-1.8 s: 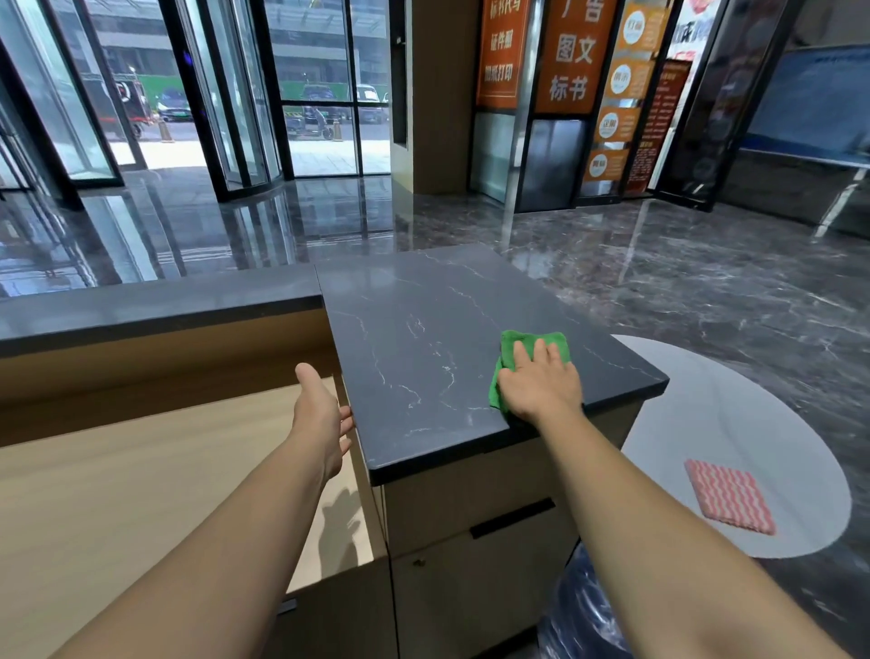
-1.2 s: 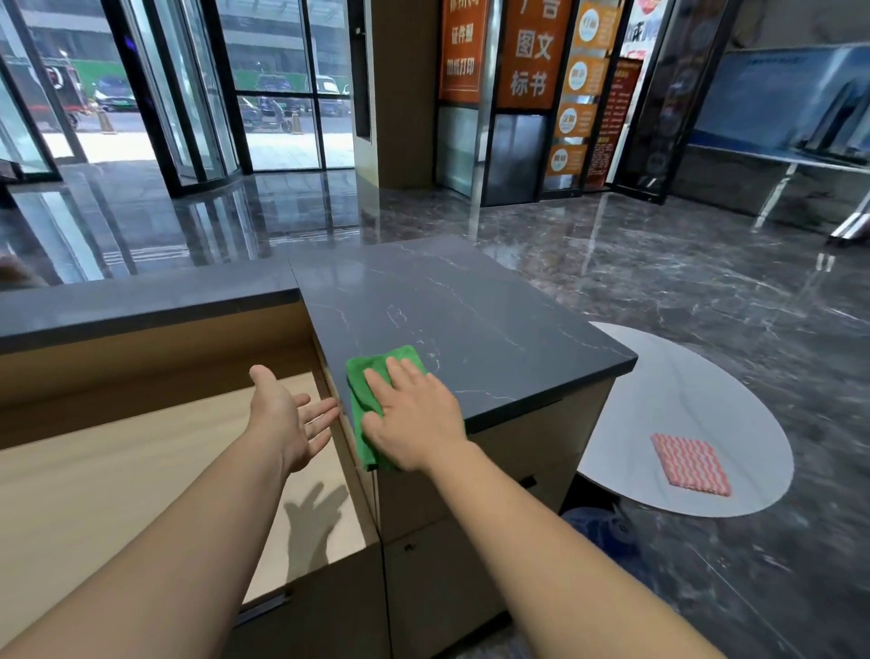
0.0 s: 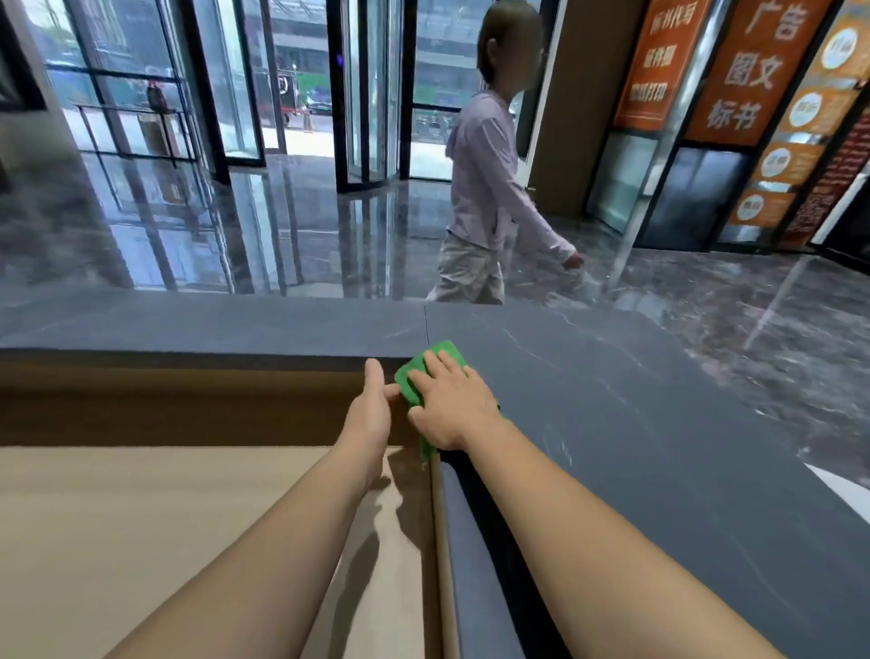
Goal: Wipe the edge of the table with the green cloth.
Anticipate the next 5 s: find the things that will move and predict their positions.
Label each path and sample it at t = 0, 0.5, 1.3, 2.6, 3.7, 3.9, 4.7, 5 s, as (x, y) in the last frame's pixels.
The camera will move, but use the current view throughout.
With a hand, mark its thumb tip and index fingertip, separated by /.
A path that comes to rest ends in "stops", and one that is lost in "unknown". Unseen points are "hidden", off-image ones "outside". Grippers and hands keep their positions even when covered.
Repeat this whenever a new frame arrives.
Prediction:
green cloth: (430, 376) (432, 360) (442, 453) (479, 586) (817, 585) outside outside outside
left hand: (373, 361)/(408, 385) (389, 345)/(432, 368) (397, 439)/(456, 472) outside outside outside outside outside
right hand: (413, 404)/(408, 368) (405, 398)/(406, 381) (410, 518)/(407, 466) outside outside outside outside outside

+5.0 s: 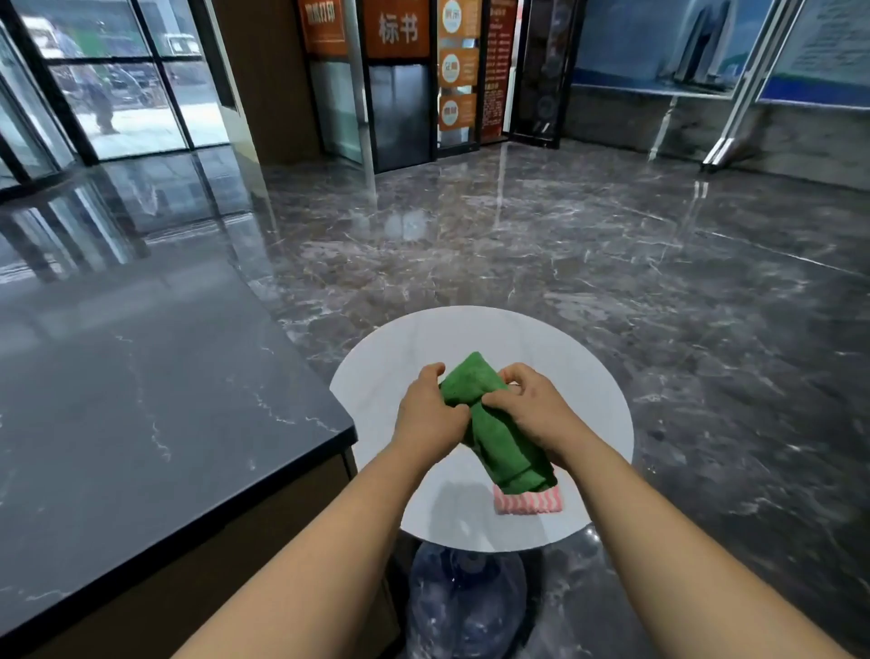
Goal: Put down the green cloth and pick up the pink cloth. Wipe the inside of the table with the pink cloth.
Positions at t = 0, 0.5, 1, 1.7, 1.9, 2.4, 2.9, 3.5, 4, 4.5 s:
green cloth: (495, 424) (473, 469) (447, 479) (445, 478) (443, 471) (436, 478) (436, 478) (436, 478) hidden hidden
pink and white striped cloth: (527, 500) (527, 500) (527, 500) (527, 500) (523, 473) (547, 455) (490, 326) (159, 338) outside outside
left hand: (465, 406)/(440, 361) (458, 461)/(457, 461) (451, 470)/(441, 450) (449, 484)/(458, 455) (466, 483)/(474, 456) (495, 443)/(499, 427) (449, 324)/(439, 307) outside outside outside
right hand: (484, 398)/(492, 393) (485, 436)/(490, 428) (457, 461)/(455, 453) (507, 469)/(508, 445) (501, 486)/(512, 458) (541, 431)/(541, 449) (494, 300)/(488, 319) (119, 305)/(170, 324) outside outside

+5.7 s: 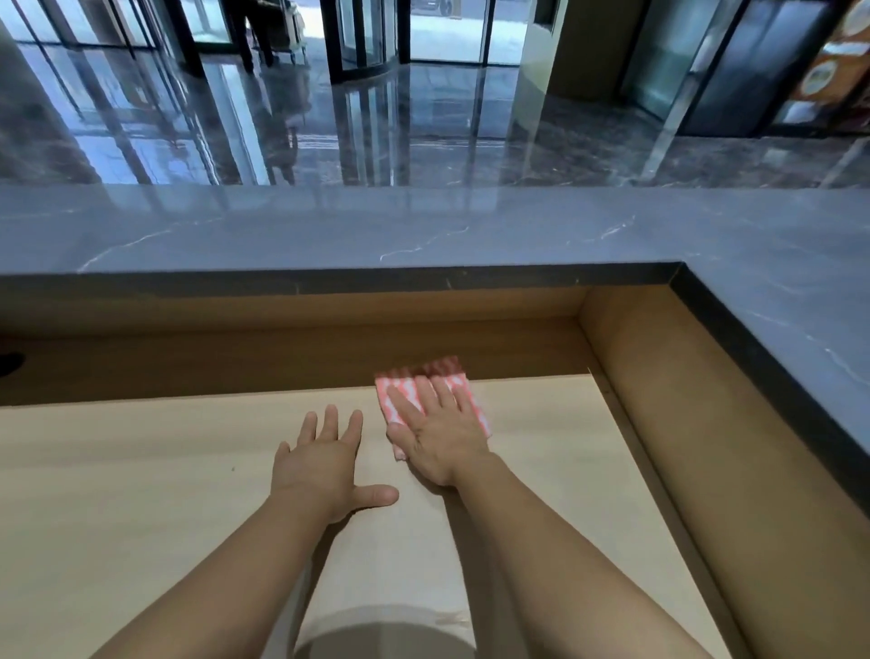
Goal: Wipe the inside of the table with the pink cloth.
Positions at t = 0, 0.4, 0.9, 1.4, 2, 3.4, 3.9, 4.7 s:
pink and white striped cloth: (430, 405) (553, 364) (387, 366) (551, 346) (458, 362) (585, 461) (419, 504) (448, 572)
left hand: (397, 489)/(357, 405) (398, 490)/(359, 400) (395, 492)/(356, 398) (397, 491)/(356, 399) (398, 491)/(357, 399) (379, 582)/(342, 466) (358, 622)/(325, 525) (358, 625)/(325, 556)
right hand: (393, 418)/(393, 382) (522, 383)/(531, 387) (364, 382)/(366, 405) (507, 350)/(520, 335) (436, 388)/(439, 405) (542, 458)/(555, 416) (382, 529)/(377, 473) (397, 587)/(408, 517)

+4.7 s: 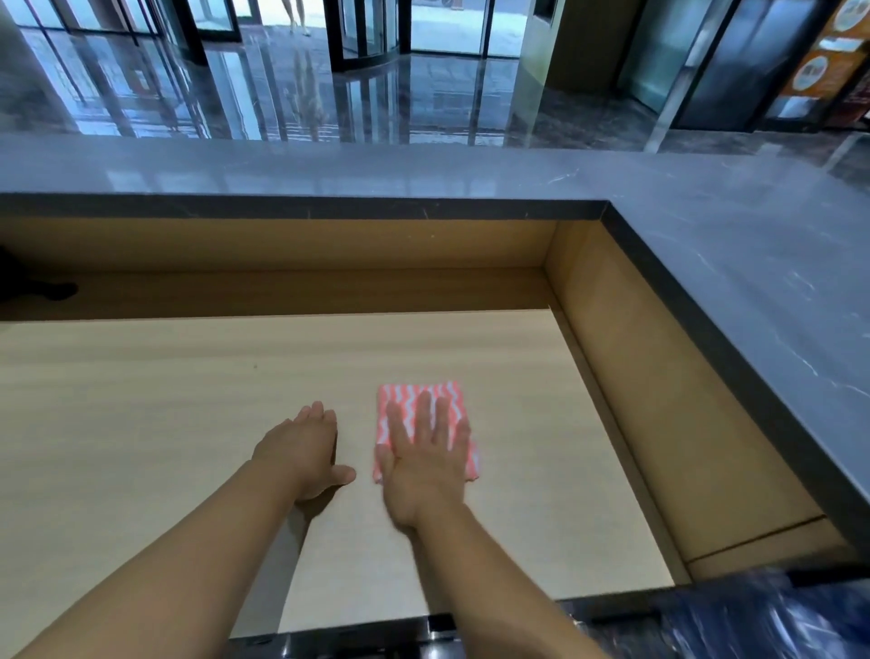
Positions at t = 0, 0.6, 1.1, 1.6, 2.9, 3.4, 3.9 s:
pink and white striped cloth: (424, 428) (592, 446) (400, 495) (547, 511) (555, 497) (395, 458) (396, 417)
left hand: (356, 465)/(331, 423) (353, 496)/(343, 460) (324, 538)/(331, 476) (322, 558)/(317, 513) (290, 582)/(315, 499) (269, 525)/(281, 529) (222, 469)/(240, 451)
right hand: (385, 440)/(396, 395) (557, 457)/(570, 412) (357, 516)/(362, 457) (505, 519)/(515, 465) (512, 497)/(532, 447) (361, 482)/(358, 432) (357, 424)/(371, 382)

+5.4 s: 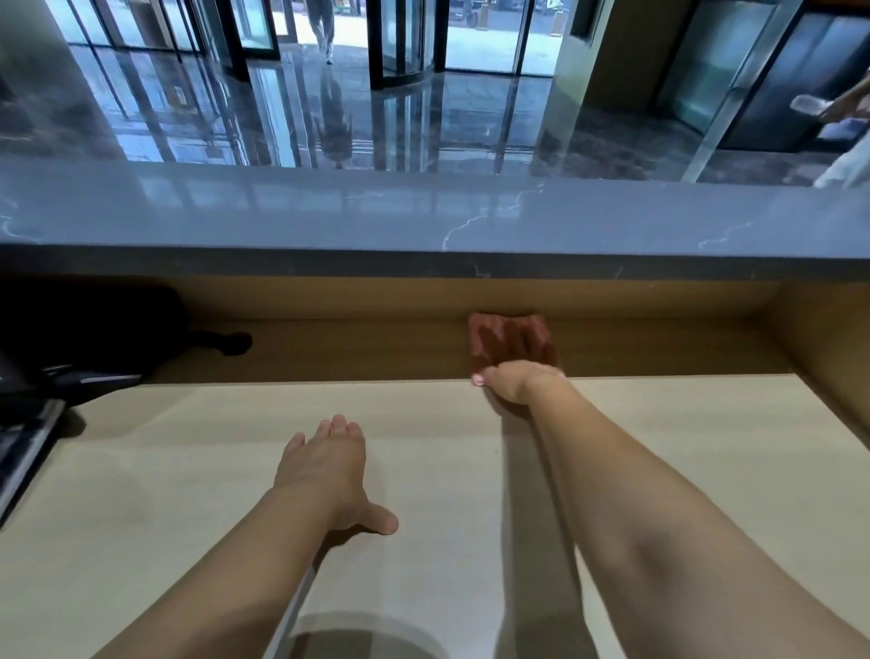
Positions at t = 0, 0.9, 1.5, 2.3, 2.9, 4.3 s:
pink and white striped cloth: (514, 349) (498, 422) (504, 472) (703, 560) outside outside
left hand: (396, 517)/(355, 412) (385, 551)/(354, 438) outside/(338, 527) outside/(347, 607) outside outside
right hand: (479, 374)/(496, 355) (461, 442)/(460, 397) (459, 480)/(476, 426) (647, 563)/(659, 501) outside/(518, 614) outside

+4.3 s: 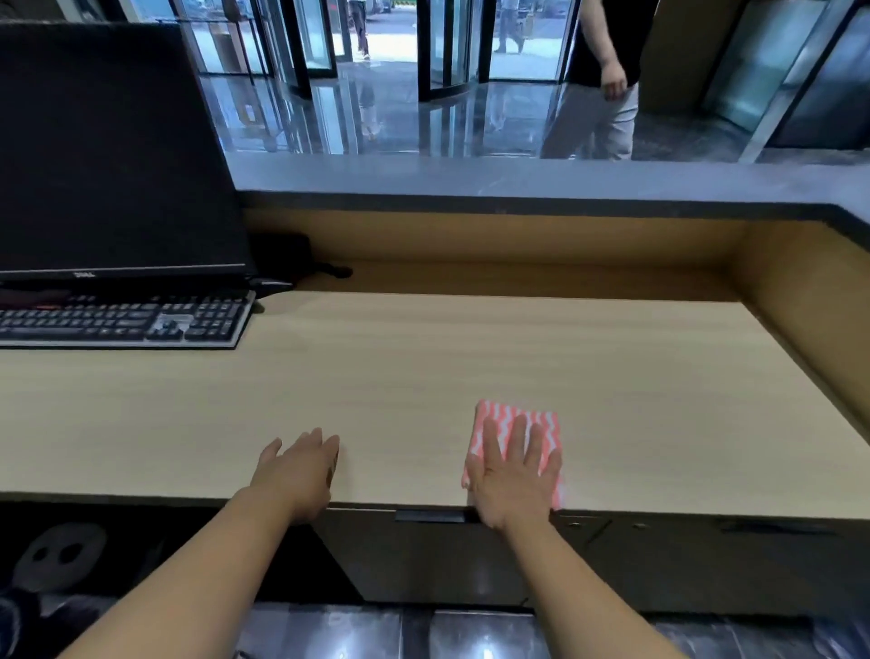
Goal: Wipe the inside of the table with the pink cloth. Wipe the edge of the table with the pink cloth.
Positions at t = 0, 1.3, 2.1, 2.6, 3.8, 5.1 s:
pink and white striped cloth: (515, 447) (330, 376) (405, 308) (432, 273) (403, 334) (396, 376)
left hand: (311, 471)/(333, 457) (275, 425)/(292, 368) (340, 350)/(323, 320) (340, 355)/(325, 331) (345, 358)/(325, 334) (368, 314)/(350, 307)
right hand: (479, 450)/(497, 413) (297, 397)/(300, 363) (381, 318)/(383, 290) (411, 285)/(415, 273) (375, 344)/(378, 317) (399, 372)/(400, 363)

